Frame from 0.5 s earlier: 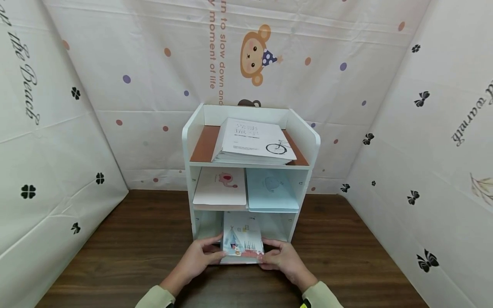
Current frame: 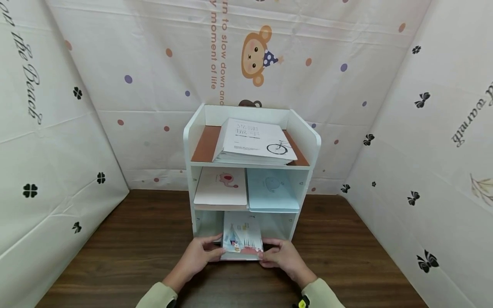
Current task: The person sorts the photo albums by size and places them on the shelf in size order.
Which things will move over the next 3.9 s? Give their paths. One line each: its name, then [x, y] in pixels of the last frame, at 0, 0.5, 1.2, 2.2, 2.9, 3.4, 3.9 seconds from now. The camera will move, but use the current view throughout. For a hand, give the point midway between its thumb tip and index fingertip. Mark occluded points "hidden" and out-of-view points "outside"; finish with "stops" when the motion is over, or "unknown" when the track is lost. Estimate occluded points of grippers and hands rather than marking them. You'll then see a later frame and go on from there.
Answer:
stack of small illustrated photo albums: [243, 236] [243, 233] [242, 231] [242, 226] [241, 225] stops
left hand: [226, 246] [226, 241] [225, 240] [225, 234] [224, 230] [222, 231] [220, 232]
right hand: [261, 251] [261, 246] [261, 245] [261, 239] stops

